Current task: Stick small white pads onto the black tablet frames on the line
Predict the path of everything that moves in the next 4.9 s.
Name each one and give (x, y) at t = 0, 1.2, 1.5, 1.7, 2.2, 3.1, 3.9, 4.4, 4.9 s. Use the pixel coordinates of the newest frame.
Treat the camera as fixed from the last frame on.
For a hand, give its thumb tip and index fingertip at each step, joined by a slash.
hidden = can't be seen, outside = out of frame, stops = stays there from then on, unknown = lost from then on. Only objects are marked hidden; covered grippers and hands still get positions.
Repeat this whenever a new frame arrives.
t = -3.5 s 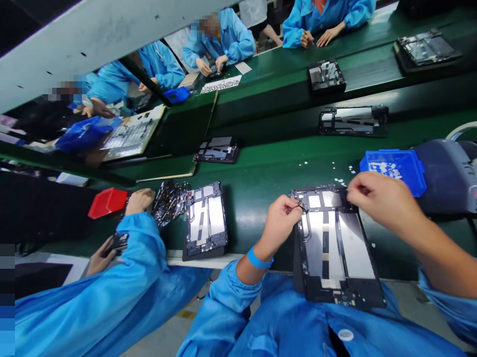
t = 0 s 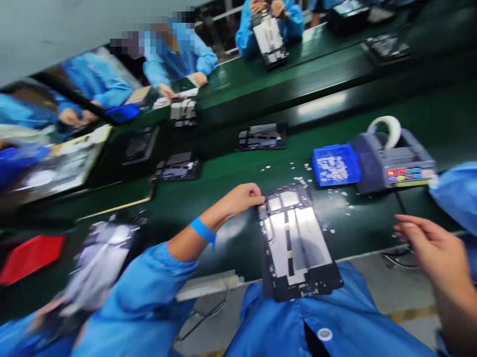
small piece of white tape: hidden (391, 201) (302, 201) (274, 206) hidden hidden hidden hidden hidden
left hand: (264, 200)/(258, 201) (249, 199)/(245, 197) (285, 211)/(284, 203) (269, 203)/(267, 207) (259, 219)/(264, 216) (263, 202)/(262, 205) (264, 201)/(265, 205) (264, 203)/(260, 200) (268, 205)/(263, 199)
right hand: (404, 229)/(396, 216) (387, 199)/(391, 206) (301, 206)/(305, 211) (276, 204)/(277, 209) (282, 201)/(267, 199) stops

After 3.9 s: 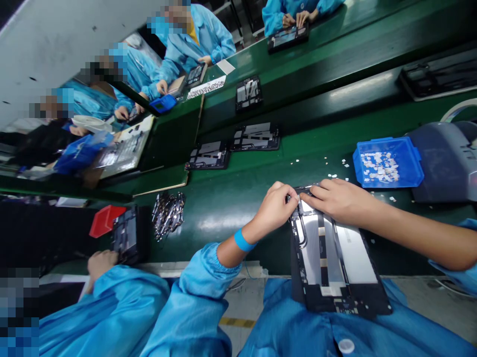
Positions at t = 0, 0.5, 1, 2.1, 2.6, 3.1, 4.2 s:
black tablet frame: (335, 251) (335, 251) (335, 251) (211, 230) stops
left hand: (295, 198)/(296, 202) (294, 200)/(291, 196) (299, 202)/(294, 195) (198, 222)/(195, 214) (279, 195)/(284, 186) (292, 213)/(294, 200) (294, 205)/(293, 200)
right hand: (319, 201)/(304, 196) (319, 202)/(304, 197) (316, 202)/(302, 196) (337, 190)/(336, 174) (302, 190)/(299, 187) (299, 206)/(301, 212) (299, 200)/(298, 201)

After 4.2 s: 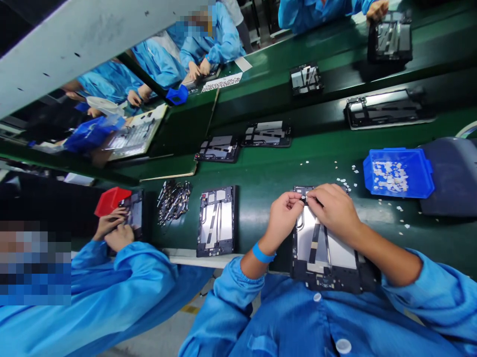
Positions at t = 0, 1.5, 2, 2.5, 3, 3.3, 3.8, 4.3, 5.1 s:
left hand: (303, 203)/(302, 199) (299, 199)/(299, 198) (296, 199)/(297, 199) (298, 203)/(302, 203) (298, 199)/(298, 200) (288, 202)/(294, 198) (290, 199)/(298, 193) (292, 197)/(299, 191) (288, 197)/(298, 190)
right hand: (309, 199)/(306, 200) (353, 190)/(348, 190) (307, 199)/(305, 200) (311, 200)/(310, 205) (334, 192)/(334, 198) (362, 184)/(360, 184) (305, 189)/(310, 196) (304, 189)/(311, 195) (314, 197)/(303, 191)

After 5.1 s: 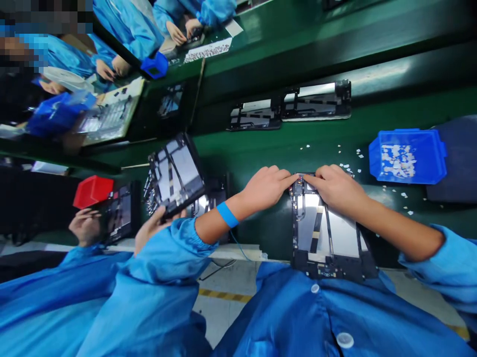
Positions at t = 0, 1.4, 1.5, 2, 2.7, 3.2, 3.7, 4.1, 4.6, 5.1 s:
small piece of white tape: hidden hidden hidden hidden hidden hidden outside (418, 152) hidden hidden
left hand: (287, 186)/(297, 178) (296, 177)/(300, 173) (298, 177)/(300, 176) (297, 182)/(290, 181) (286, 180)/(279, 176) (292, 189)/(285, 183) (286, 193)/(279, 186) (294, 200)/(287, 191) (255, 199)/(249, 194) unknown
right hand: (316, 185)/(303, 178) (328, 180)/(313, 178) (337, 178)/(322, 174) outside outside outside outside (429, 152)/(428, 156) outside outside

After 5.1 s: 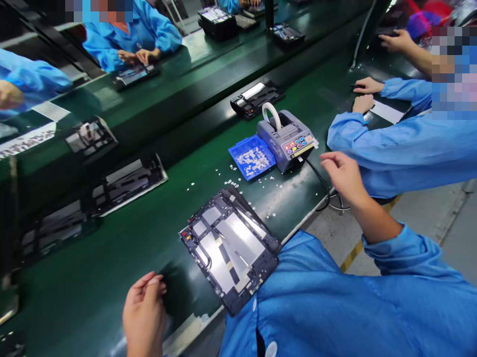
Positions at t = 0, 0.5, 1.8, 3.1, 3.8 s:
small piece of white tape: hidden (297, 170) (184, 240) hidden hidden
right hand: (320, 160)/(317, 156) (290, 170)/(298, 175) (207, 227)/(194, 232) (209, 223)/(195, 231) (209, 223)/(195, 230)

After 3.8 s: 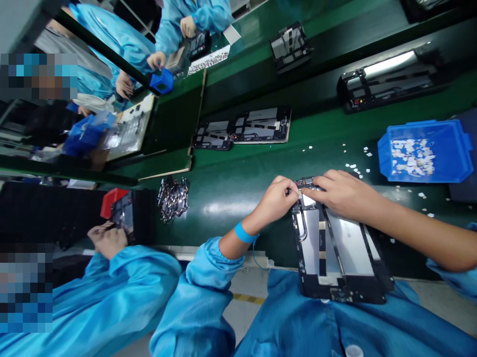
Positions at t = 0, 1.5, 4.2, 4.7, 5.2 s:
black tablet frame: (213, 135) (213, 135) hidden (272, 191) (335, 231)
black tablet frames: (262, 125) (262, 125) (278, 126) (359, 234) (386, 248)
right hand: (321, 194)/(305, 192) (320, 195)/(303, 193) (298, 121)/(300, 116) (377, 259)/(363, 232) (436, 305)/(416, 283)

